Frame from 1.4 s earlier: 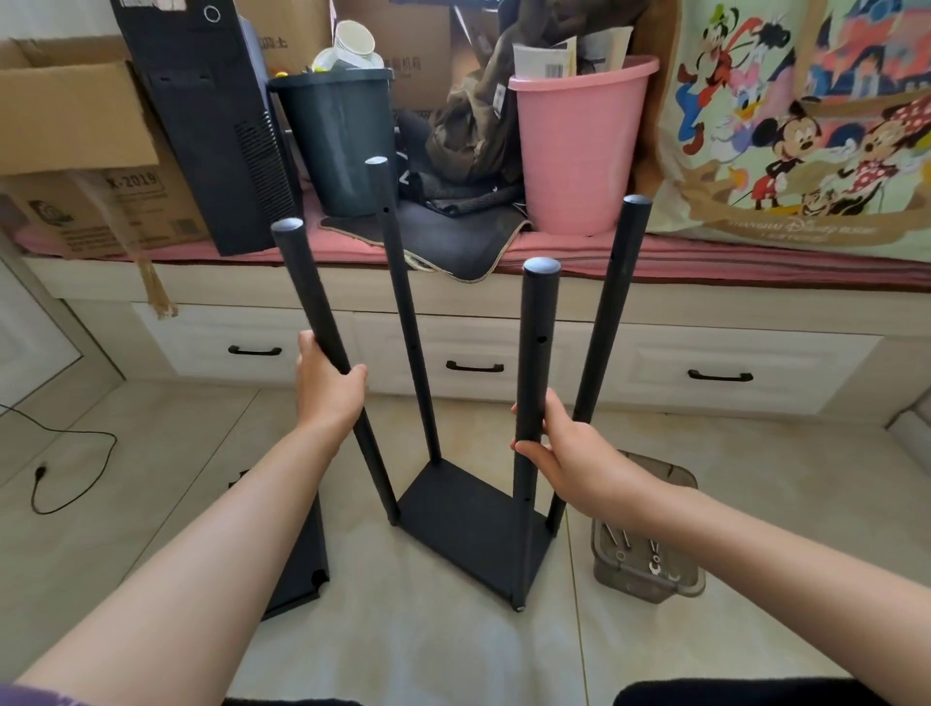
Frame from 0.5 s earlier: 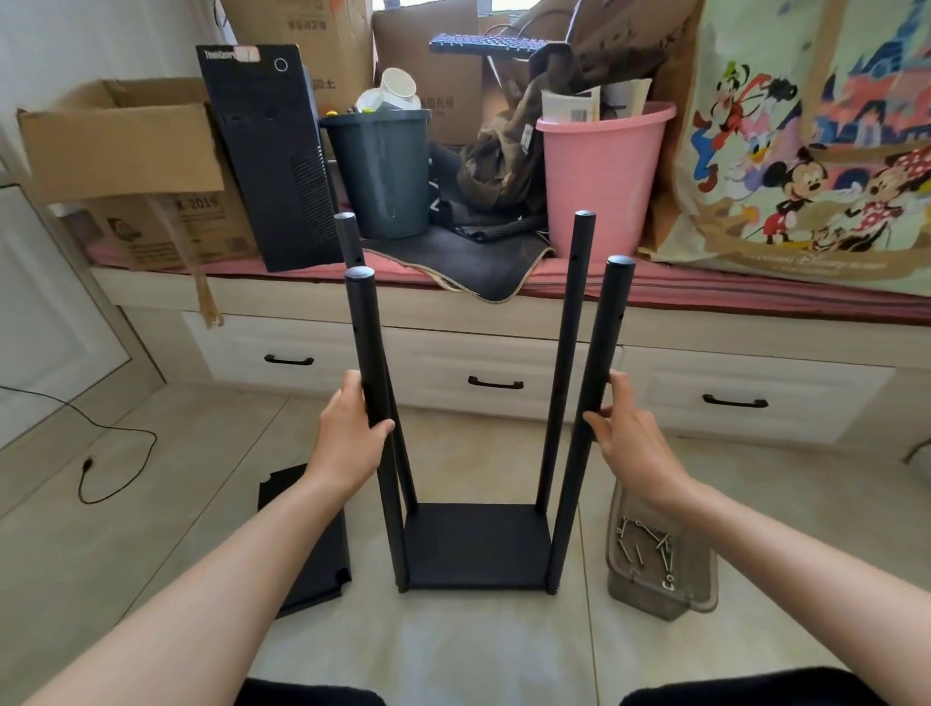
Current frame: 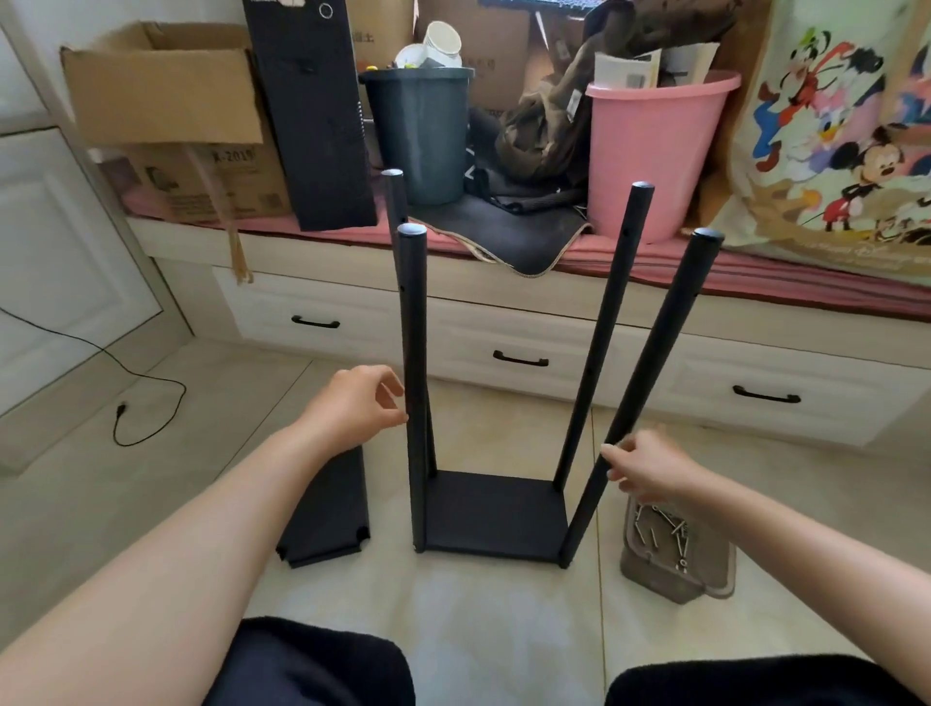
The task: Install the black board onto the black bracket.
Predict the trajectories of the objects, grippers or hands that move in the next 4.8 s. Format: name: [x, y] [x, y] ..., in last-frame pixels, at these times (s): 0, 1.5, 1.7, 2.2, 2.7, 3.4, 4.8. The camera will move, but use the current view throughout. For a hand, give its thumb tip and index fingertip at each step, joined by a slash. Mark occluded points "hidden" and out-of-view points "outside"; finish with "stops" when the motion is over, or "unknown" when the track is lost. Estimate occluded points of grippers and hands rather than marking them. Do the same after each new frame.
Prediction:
black notched shelf board: [326, 502] [318, 489] [318, 488] [285, 462] [250, 396] [375, 236] [526, 207]
left hand: [407, 411]/[402, 396] [295, 539]/[287, 534] [279, 526]/[270, 533] [241, 486]/[242, 494] [154, 388]/[163, 398] [153, 231]/[171, 268] [395, 174]/[407, 195]
right hand: [602, 445]/[610, 469] [344, 539]/[349, 536] [340, 527]/[351, 531] [311, 483]/[328, 475] [299, 399]/[308, 393] [554, 162]/[560, 184] [649, 200]/[648, 201]

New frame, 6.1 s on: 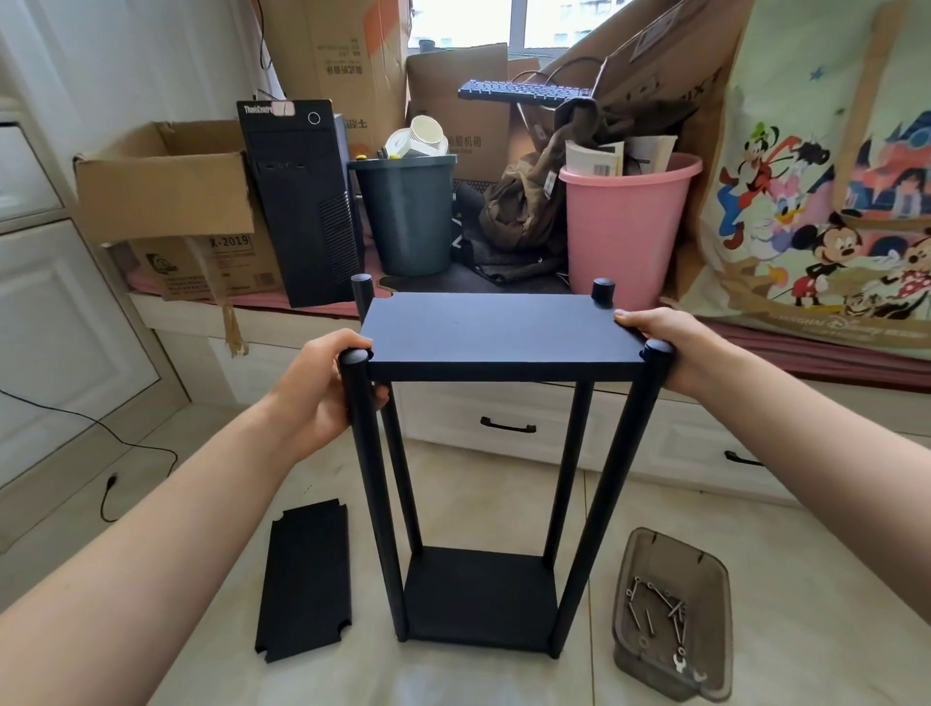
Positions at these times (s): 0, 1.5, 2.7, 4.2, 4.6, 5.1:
black four-post bracket frame: [480, 594] [480, 594] [480, 594] [487, 590] [489, 593] [490, 614]
black notched shelf board: [499, 332] [495, 422] [490, 484] [492, 482] [491, 482] [486, 475]
left hand: [376, 340]/[386, 347] [374, 430]/[389, 433] [383, 495]/[396, 496] [440, 535]/[447, 489] [477, 549]/[479, 479] [557, 568]/[556, 543]
right hand: [611, 323]/[603, 325] [584, 410]/[580, 416] [572, 472]/[566, 474] [578, 499]/[571, 491] [577, 514]/[570, 506] [564, 521]/[557, 517]

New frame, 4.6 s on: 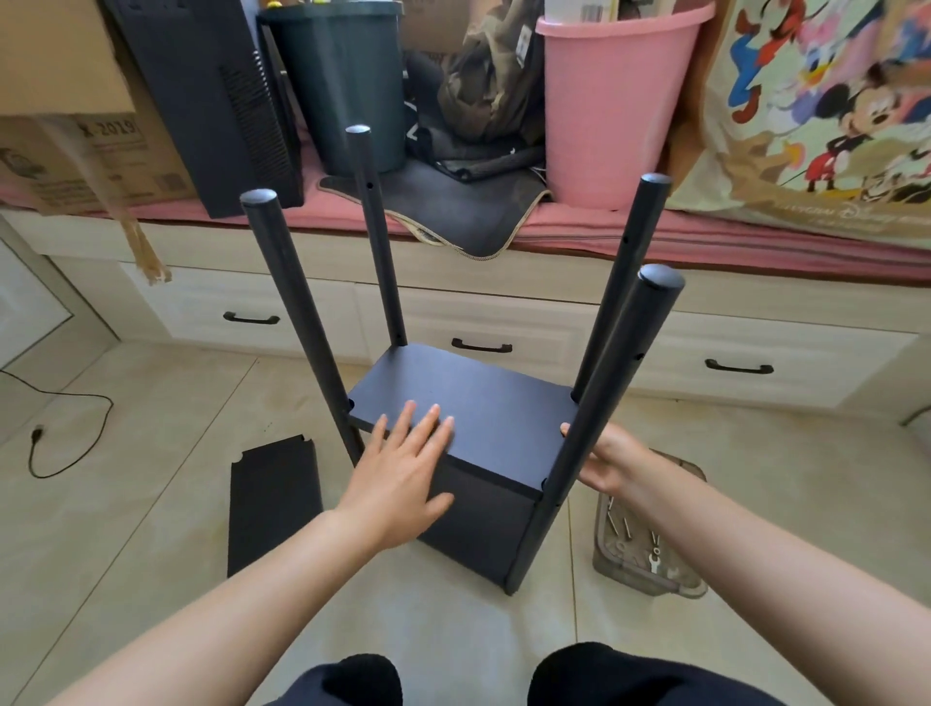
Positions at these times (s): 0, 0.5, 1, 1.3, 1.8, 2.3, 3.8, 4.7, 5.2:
black four-post bracket frame: [468, 517] [474, 542] [467, 539] [470, 537] [466, 533] [470, 525] [450, 511] stops
black notched shelf board: [465, 410] [460, 403] [445, 406] [445, 405] [446, 402] [499, 472] [461, 399] [462, 392] [456, 402]
left hand: [454, 484]/[452, 408] [544, 500]/[542, 473] [481, 500]/[491, 456] [478, 513]/[490, 457] [481, 504]/[482, 442] [479, 510]/[486, 465] [346, 369]/[321, 364] [350, 367]/[359, 368] [348, 385]/[353, 380]
right hand: [563, 438]/[555, 431] [548, 446]/[540, 442] [510, 450]/[511, 437] [511, 446]/[514, 433] [511, 443]/[520, 431] [517, 449]/[511, 441] [524, 420]/[535, 422] [551, 415]/[532, 412] [538, 412]/[527, 417]

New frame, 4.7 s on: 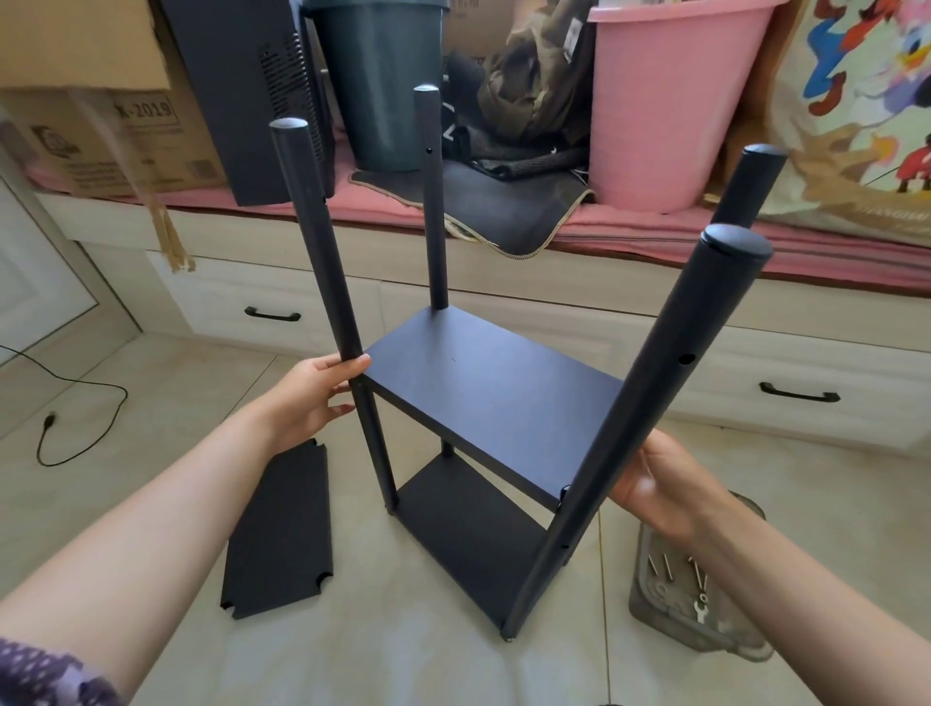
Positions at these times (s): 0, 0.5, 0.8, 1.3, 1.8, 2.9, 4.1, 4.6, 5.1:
black four-post bracket frame: [473, 536] [469, 541] [477, 544] [485, 551] [485, 549] [485, 551] [490, 544] [491, 541] [495, 557]
black notched shelf board: [495, 396] [488, 407] [493, 412] [507, 423] [504, 419] [506, 433] [507, 424] [510, 419] [510, 430]
left hand: [371, 360]/[380, 364] [367, 380]/[373, 376] [364, 396]/[375, 371] [372, 423]/[380, 401] [397, 434]/[380, 404] [409, 366]/[413, 348] [415, 352]/[422, 338] [364, 345]/[384, 349] [373, 410]/[379, 387]
right hand: [598, 428]/[573, 424] [583, 424]/[569, 429] [592, 423]/[576, 430] [607, 418]/[589, 429] [608, 409]/[593, 413] [608, 412]/[595, 428] [619, 407]/[614, 398] [618, 412]/[611, 402] [623, 424]/[620, 415]

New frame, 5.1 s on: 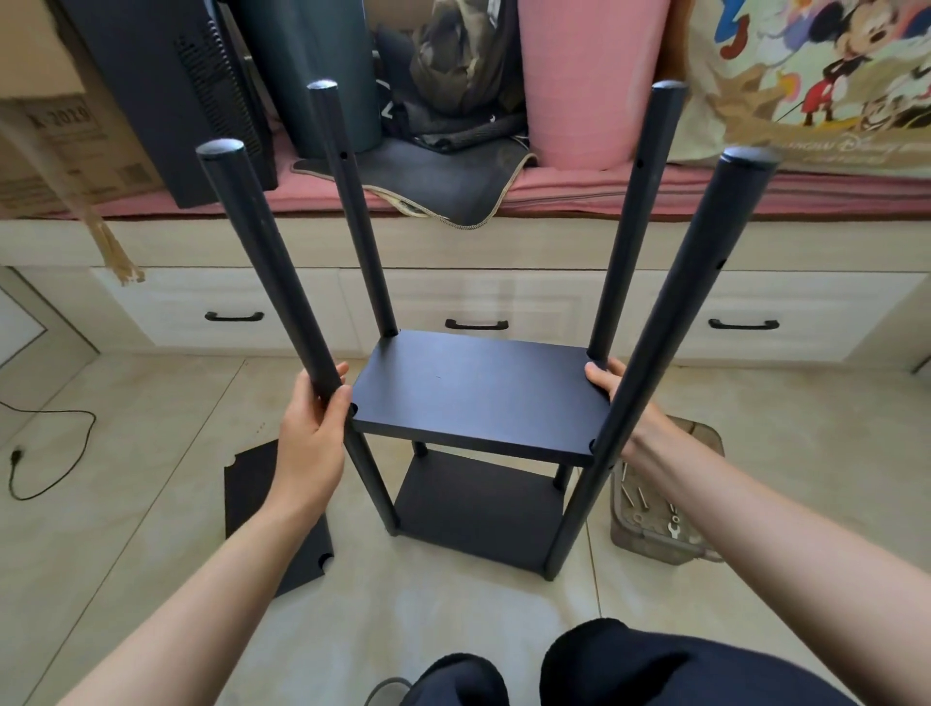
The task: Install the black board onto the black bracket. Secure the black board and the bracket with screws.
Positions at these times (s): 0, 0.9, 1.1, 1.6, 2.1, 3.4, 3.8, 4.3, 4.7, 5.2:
black four-post bracket frame: [480, 507] [484, 509] [490, 509] [468, 488] stops
black notched shelf board: [480, 390] [457, 372] [459, 370] [467, 361] [472, 363] [486, 369] [478, 366] [466, 367] stops
translucent plastic hardware box: [668, 495] [668, 495] [668, 495] [684, 481] [659, 506] [632, 535] stops
silver screw: hidden hidden hidden hidden hidden hidden [617, 493] [562, 470] stops
left hand: [345, 386]/[348, 363] [495, 418]/[491, 408] [497, 411]/[491, 393] [494, 405]/[497, 388] [496, 403]/[497, 387] [502, 405]/[512, 405] [517, 417]/[517, 412] [515, 419]/[518, 418] [525, 422]/[527, 420] [526, 421]/[527, 413]
right hand: [582, 369]/[578, 362] [540, 382]/[575, 365] [544, 378]/[572, 362] [626, 459]/[633, 479] [612, 561]/[609, 556] [598, 544]/[596, 538] [610, 495]/[617, 493] [565, 479]/[569, 472] [552, 482]/[566, 469] [544, 479]/[561, 471]

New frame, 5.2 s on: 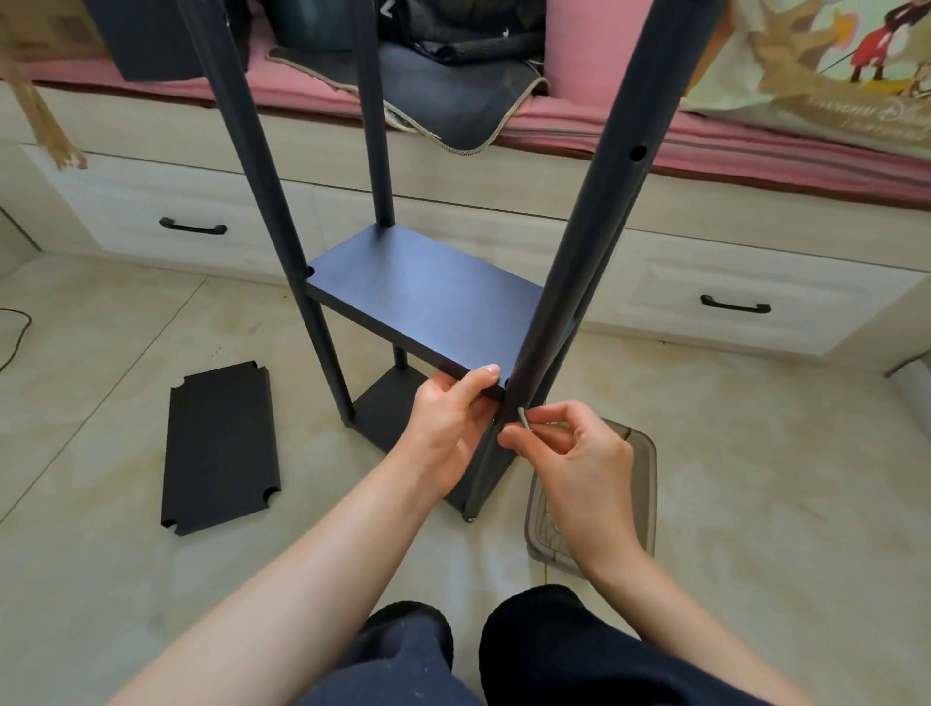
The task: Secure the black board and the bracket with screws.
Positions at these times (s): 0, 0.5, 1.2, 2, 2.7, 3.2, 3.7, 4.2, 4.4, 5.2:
black four-post bracket frame: [412, 429] [412, 429] [412, 429] [412, 429] [412, 429] [412, 429] [412, 429] [428, 448] [443, 447] [443, 446]
silver screw: [524, 418] [523, 415] [524, 414] [538, 413] [534, 415] [531, 409] [509, 406] hidden hidden hidden
left hand: [494, 367]/[497, 361] [495, 367]/[498, 365] [495, 365]/[494, 370] [508, 355]/[515, 345] [502, 354]/[511, 342] [502, 353]/[512, 348] [498, 359]/[504, 347] [488, 374]/[487, 369] [462, 395]/[413, 335] [523, 419]/[528, 360]
right hand: [504, 430]/[524, 423] [504, 423]/[529, 419] [510, 421]/[527, 424] [525, 421]/[543, 422] [520, 423]/[546, 438] [516, 409]/[547, 422] [507, 413]/[554, 343] [505, 419]/[513, 344] [507, 423]/[515, 344] [551, 334]/[523, 342]

